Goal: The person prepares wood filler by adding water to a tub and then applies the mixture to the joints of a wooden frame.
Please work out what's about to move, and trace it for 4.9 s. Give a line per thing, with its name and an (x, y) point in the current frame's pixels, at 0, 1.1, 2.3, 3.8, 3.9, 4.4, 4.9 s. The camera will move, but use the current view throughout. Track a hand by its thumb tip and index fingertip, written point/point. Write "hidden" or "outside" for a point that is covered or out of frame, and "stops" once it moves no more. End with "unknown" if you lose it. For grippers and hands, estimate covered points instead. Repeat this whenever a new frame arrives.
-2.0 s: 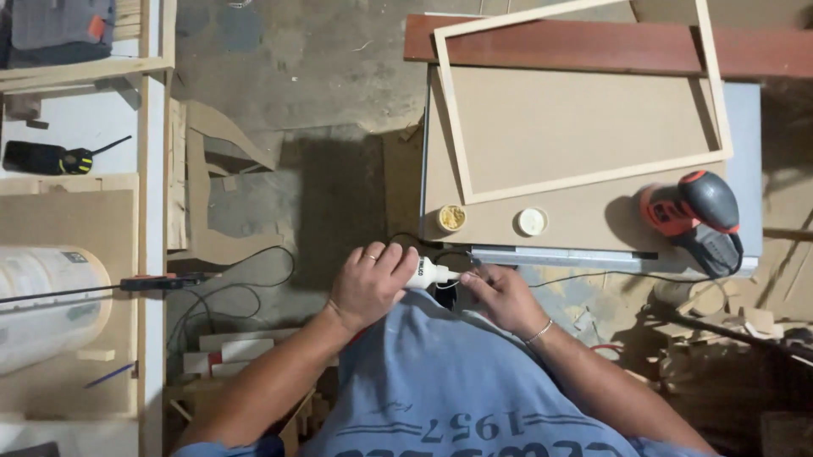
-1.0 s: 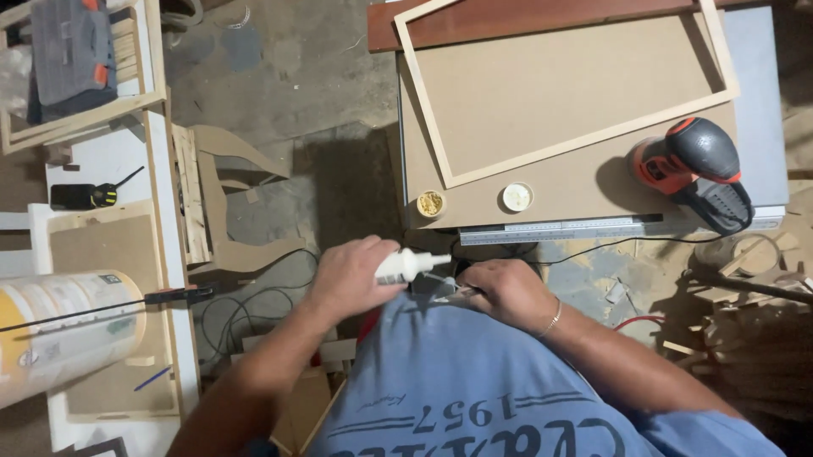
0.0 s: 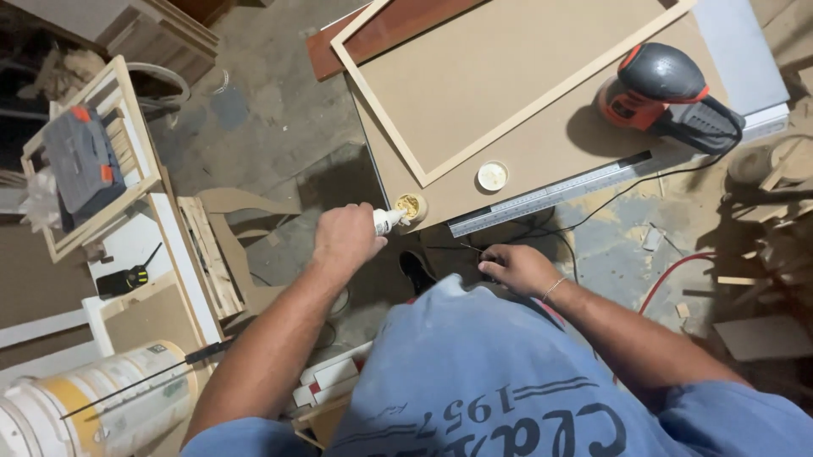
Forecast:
white squeeze bottle: (381, 222) (383, 216) (389, 214) (390, 213) (388, 214) (372, 236) (387, 243)
small knife with dark handle: (480, 251) (481, 257) (482, 256) (481, 254) (480, 253) (476, 250) (448, 211)
left hand: (379, 242)/(362, 224) (379, 232)/(365, 224) (373, 217)/(368, 221) (379, 221)/(368, 221) (380, 224)/(367, 221) (383, 241)/(370, 246) (401, 251)/(396, 240)
right hand: (480, 266)/(481, 263) (495, 271)/(488, 259) (497, 269)/(488, 253) (497, 268)/(487, 252) (494, 268)/(486, 252) (486, 265)/(479, 250) (435, 227)/(438, 224)

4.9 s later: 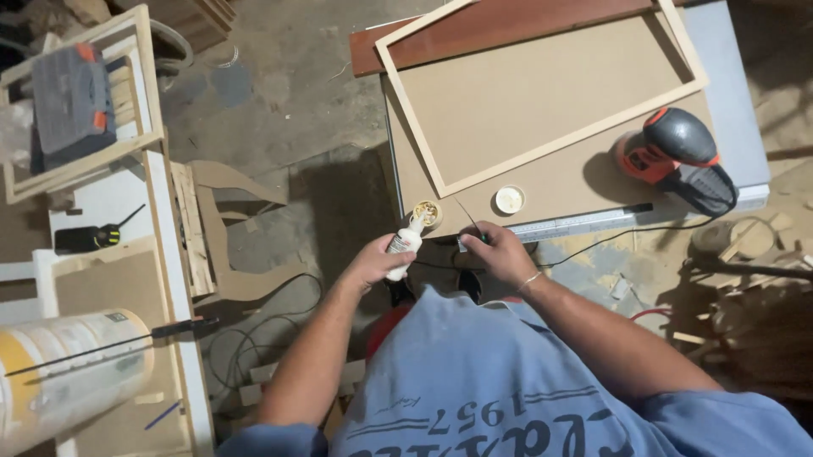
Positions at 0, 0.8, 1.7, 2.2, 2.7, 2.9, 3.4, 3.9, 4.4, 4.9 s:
white squeeze bottle: (404, 246) (390, 237) (295, 217) (125, 260) (117, 272) stops
small tub of yellow wood filler: (427, 215) (427, 215) (427, 215) (427, 215) (427, 215) (427, 215) (427, 221) (386, 255) (375, 266) (378, 267)
small knife with dark handle: (475, 225) (444, 183) (321, 167) (346, 162) (457, 159) (457, 207) (441, 223) (385, 256) (372, 275) (371, 280)
left hand: (418, 257)/(410, 245) (406, 249)/(382, 227) (310, 225)/(286, 203) (137, 245)/(125, 265) (152, 302)/(158, 268) (353, 222)/(336, 200) (432, 232)/(421, 209) (396, 273)/(377, 239) (384, 283)/(363, 248) (387, 288)/(369, 252)
right hand: (461, 237)/(462, 236) (426, 203)/(426, 199) (312, 184)/(314, 182) (342, 181)/(348, 175) (456, 181)/(463, 164) (466, 218)/(464, 211) (452, 222)/(452, 224) (398, 265)/(402, 266) (388, 282)/(390, 281) (386, 288)/(388, 287)

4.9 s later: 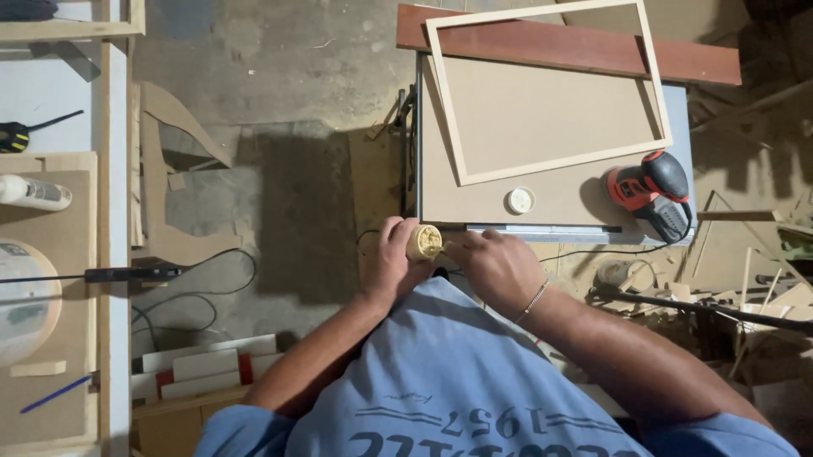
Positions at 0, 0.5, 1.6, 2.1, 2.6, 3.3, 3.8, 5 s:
small tub of yellow wood filler: (424, 242) (424, 247) (421, 244) (419, 246) (420, 247) (422, 253) (423, 253) (424, 260)
small knife with dark handle: (443, 250) (445, 261) (442, 242) (442, 255) (450, 236) (456, 251) (462, 252) (473, 255)
right hand: (463, 259)/(460, 260) (459, 262)/(463, 265) (451, 262)/(455, 265) (460, 263)/(465, 266) (467, 260)/(469, 261) (473, 253)/(475, 256) (481, 258)/(478, 257) (499, 260)/(489, 260)

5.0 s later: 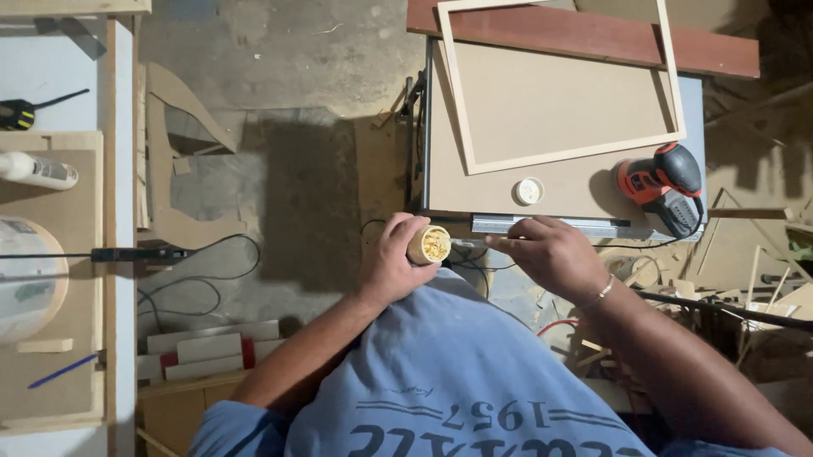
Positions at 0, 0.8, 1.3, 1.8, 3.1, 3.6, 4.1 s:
small knife with dark handle: (479, 241) (474, 246) (470, 253) (482, 261) (479, 260) (472, 247) (467, 246)
right hand: (505, 246)/(495, 247) (506, 248)/(497, 251) (499, 256)/(490, 257) (507, 267)/(496, 267) (507, 264)/(493, 264) (504, 255)/(491, 254) (498, 251)/(479, 248)

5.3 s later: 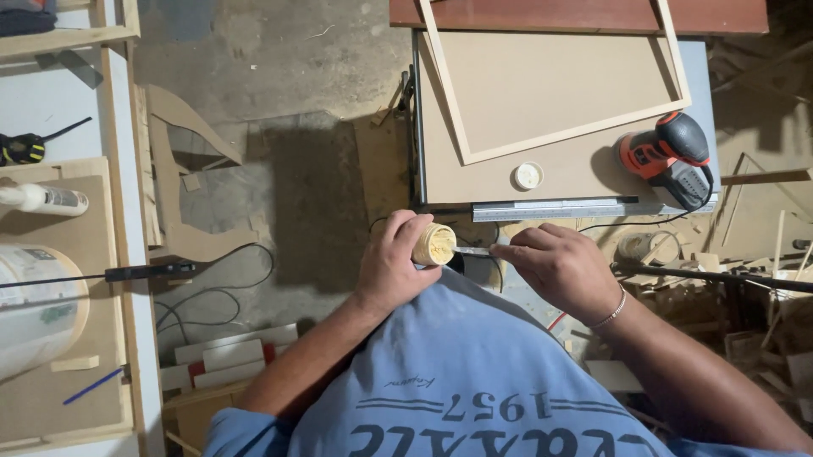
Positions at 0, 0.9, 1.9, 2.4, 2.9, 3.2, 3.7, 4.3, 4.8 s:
small tub of yellow wood filler: (434, 244) (451, 213) (475, 180) (475, 180) (475, 180) (475, 180) (475, 180) hidden hidden
small knife with dark handle: (484, 251) (511, 246) (632, 148) (631, 173) (609, 150) (590, 150) (567, 118) (538, 108) (547, 114)
rectangular light wooden frame: (553, 53) (553, 53) (566, 47) (587, 19) outside outside outside outside outside
left hand: (433, 263)/(430, 218) (457, 233)/(447, 195) (437, 68)/(421, 70) (434, 30)/(428, 40) (459, 36)/(451, 66) (514, 25)/(512, 42) (526, 62)/(530, 56) (528, 93)/(537, 71) (533, 92)/(538, 70)
right hand: (514, 255)/(499, 254) (524, 259)/(513, 246) (641, 158)/(627, 153) (637, 183)/(625, 180) (616, 164)/(605, 163) (596, 164)/(585, 163) (575, 144)/(561, 120) (555, 144)/(549, 109) (567, 155)/(558, 118)

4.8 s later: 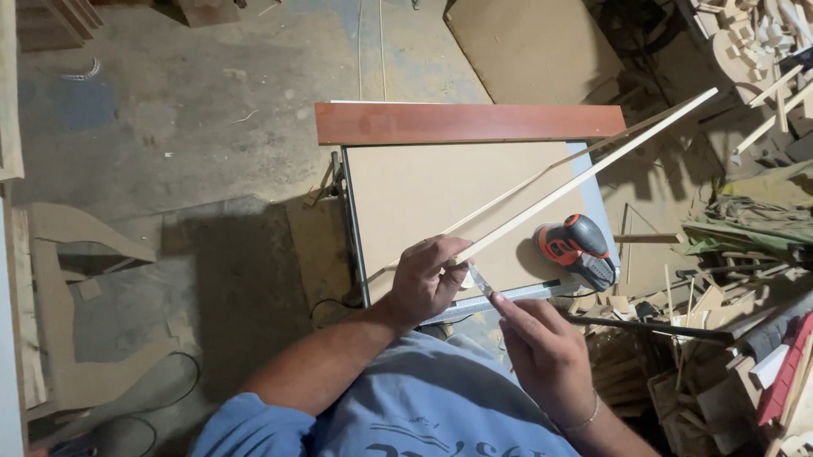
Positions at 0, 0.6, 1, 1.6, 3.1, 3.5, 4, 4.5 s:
small knife with dark handle: (484, 286) (491, 276) (494, 285) (495, 285) (540, 256) (492, 280) (508, 284) (492, 282)
rectangular light wooden frame: (536, 197) (540, 198) (540, 201) (545, 202) (545, 201) (552, 201) stops
right hand: (507, 321)/(495, 295) (515, 315)/(502, 280) (524, 315)/(502, 289) (525, 315)/(503, 290) (557, 298)/(547, 268) (520, 308)/(501, 287) (535, 315)/(516, 290) (520, 311)/(500, 289)

